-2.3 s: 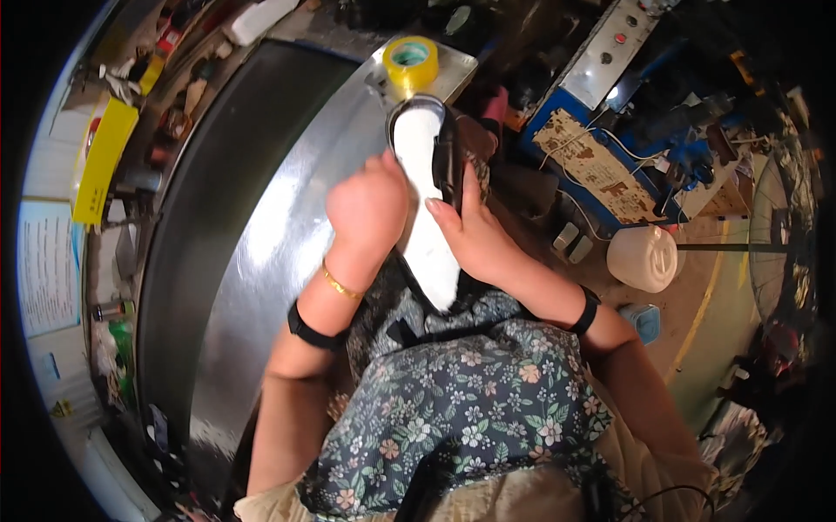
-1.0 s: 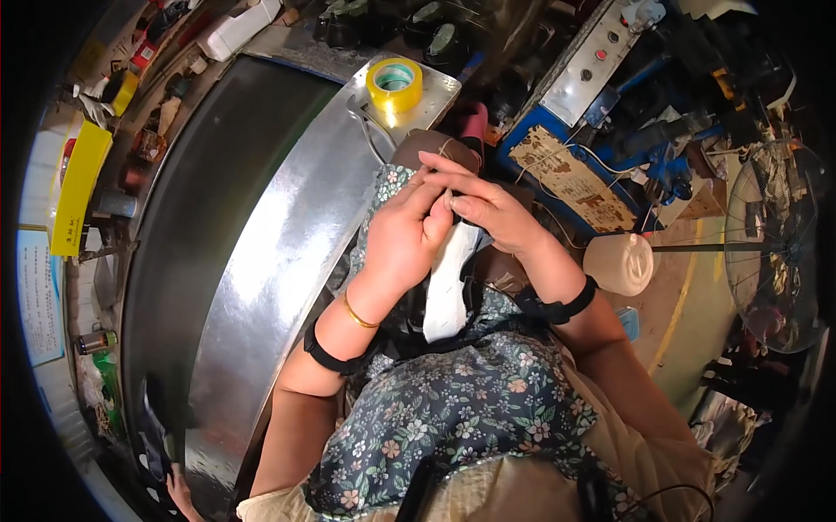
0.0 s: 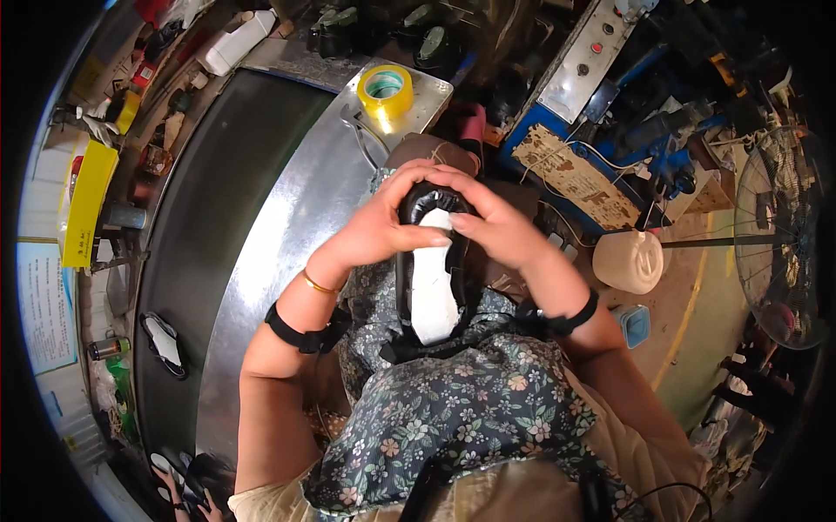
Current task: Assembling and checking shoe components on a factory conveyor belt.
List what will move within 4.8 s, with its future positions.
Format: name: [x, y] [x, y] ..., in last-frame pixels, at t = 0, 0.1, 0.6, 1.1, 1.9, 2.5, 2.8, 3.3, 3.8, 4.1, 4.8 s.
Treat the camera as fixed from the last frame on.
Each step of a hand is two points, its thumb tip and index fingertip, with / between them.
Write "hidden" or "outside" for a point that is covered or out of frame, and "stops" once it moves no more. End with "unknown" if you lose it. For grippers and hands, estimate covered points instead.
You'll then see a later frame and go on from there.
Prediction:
black boot with white insole: [432, 268] [432, 264] [544, 274] [499, 241] [452, 111] [420, 40] [426, 49] [418, 26] hidden hidden hidden
black boot with white insole: [438, 51] [438, 51] [438, 51] [438, 51] [438, 51] [438, 51] [438, 51] [368, 35] [392, 29] [395, 51] [406, 278]
yellow tape roll: [384, 91] [384, 91] [384, 91] [384, 91] [407, 71] [378, 134] [329, 161] stops
left hand: [441, 235]/[442, 170] [446, 249]/[443, 170] [555, 342]/[566, 241] [321, 223]/[322, 218] [308, 255]/[303, 243] [306, 254]/[300, 241] [304, 256]/[298, 243] [303, 254]/[298, 245] [309, 244]/[304, 237] [304, 240]/[285, 222] [401, 264]/[367, 188]
right hand: [454, 210]/[433, 178] [447, 216]/[436, 173] [581, 232]/[523, 189] [576, 180]/[532, 176] [374, 47]/[402, 22] [383, 123]/[379, 114] [430, 67]/[447, 40] [366, 53]/[390, 36] [393, 16]/[400, 20] [444, 34]/[432, 34] [407, 256]/[418, 186]

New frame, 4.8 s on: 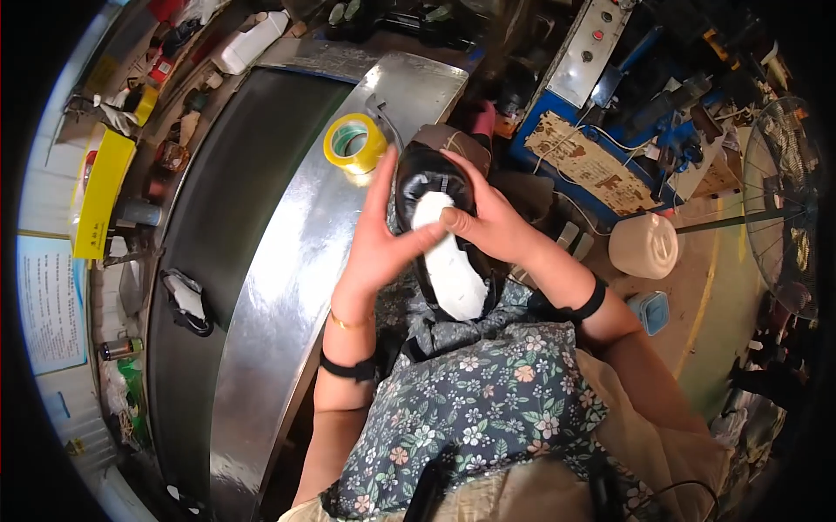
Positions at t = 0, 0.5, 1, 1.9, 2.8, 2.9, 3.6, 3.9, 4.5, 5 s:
black boot with white insole: [443, 232] [451, 208] [465, 217] [509, 353] [438, 63] [417, 42] hidden hidden hidden hidden
black boot with white insole: [187, 301] [187, 301] [187, 301] [187, 301] [187, 301] [187, 301] [190, 273] [233, 201] [485, 233] [477, 224]
left hand: [434, 225]/[397, 157] [367, 182]/[387, 179] [394, 189]/[407, 167] [477, 358]/[439, 266] [298, 282]/[292, 271] [287, 295]/[283, 287] [211, 284]/[201, 284] [234, 260]/[232, 244] [467, 198]/[436, 136] [444, 173]/[426, 153]
right hand: [443, 213]/[445, 154] [430, 187]/[446, 144] [438, 192]/[444, 146] [460, 329]/[433, 295] [558, 56]/[511, 57] [534, 33]/[485, 38] [540, 178]/[536, 173] [497, 133]/[487, 122] [465, 182]/[455, 142] [508, 185]/[478, 196]

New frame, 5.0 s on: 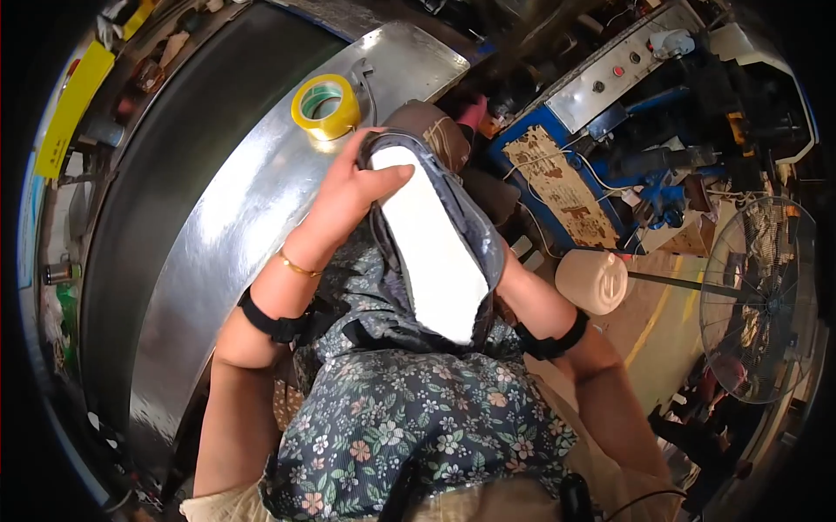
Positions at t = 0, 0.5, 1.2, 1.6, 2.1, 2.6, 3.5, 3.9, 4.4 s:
black boot with white insole: [431, 239] [421, 217] [409, 231] [387, 204] [398, 187] [406, 222] [402, 215] [398, 227] [405, 224]
left hand: [411, 170]/[399, 140] [405, 152]/[391, 124] [393, 159]/[388, 128] [375, 134]/[353, 155] [354, 193]/[357, 177] [403, 99]/[421, 118] [420, 224]/[390, 113] [415, 242]/[370, 130] [386, 186]/[378, 145]
right hand: [477, 200]/[442, 199] [456, 173]/[434, 208] [434, 236]/[439, 189] [391, 214]/[429, 164] [414, 209]/[446, 159] [473, 102]/[428, 105] [428, 167]/[414, 123] [398, 212]/[417, 132] [402, 149]/[400, 113]

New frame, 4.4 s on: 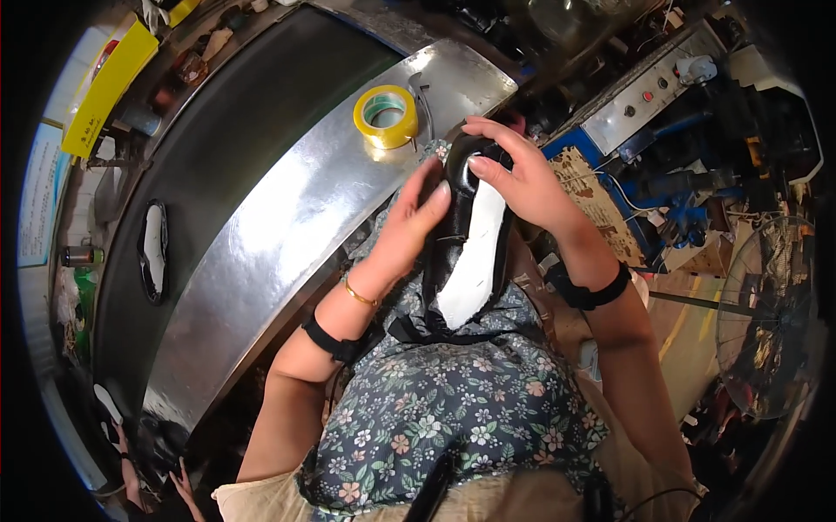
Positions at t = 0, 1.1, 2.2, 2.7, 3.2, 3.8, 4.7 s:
black boot with white insole: [470, 232] [473, 228] [401, 288] [380, 262] [430, 289] [446, 315] [439, 316]
metal lasting pliers: [425, 104] [425, 104] [432, 95] [426, 100] [519, 146] [480, 341] [491, 324]
left hand: [458, 196]/[442, 157] [443, 272]/[443, 237] [378, 371]/[352, 300] [383, 330]/[340, 271] [390, 368]/[388, 275] [407, 362]/[423, 287] [424, 326]/[416, 287]
right hand: [473, 163]/[470, 130] [457, 153]/[462, 123] [427, 124]/[431, 121] [404, 141]/[424, 121] [556, 209]/[545, 235] [494, 364]/[508, 349] [518, 380]/[518, 362]

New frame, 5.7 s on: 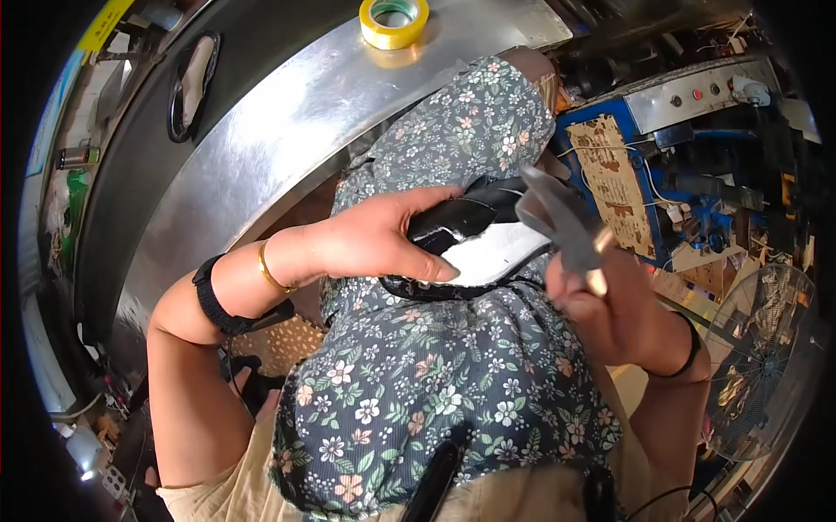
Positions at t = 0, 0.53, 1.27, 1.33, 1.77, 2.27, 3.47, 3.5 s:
black boot with white insole: [473, 239] [464, 238] [599, 139] [625, 103] outside outside stops
metal lasting pliers: [568, 232] [493, 141] [462, 36] stops
left hand: [449, 284]/[472, 213] [439, 277]/[455, 214] [446, 179]/[523, 73] [475, 86]/[558, 19] [534, 42]/[519, 12] [523, 20]/outside [513, 19]/outside [514, 20]/outside
right hand: [529, 297]/[546, 284] [525, 201]/[532, 193] [681, 157]/[616, 133] [705, 154]/[636, 113] [558, 2]/[589, 13] outside [657, 154]/[660, 162] [661, 156]/[664, 163]

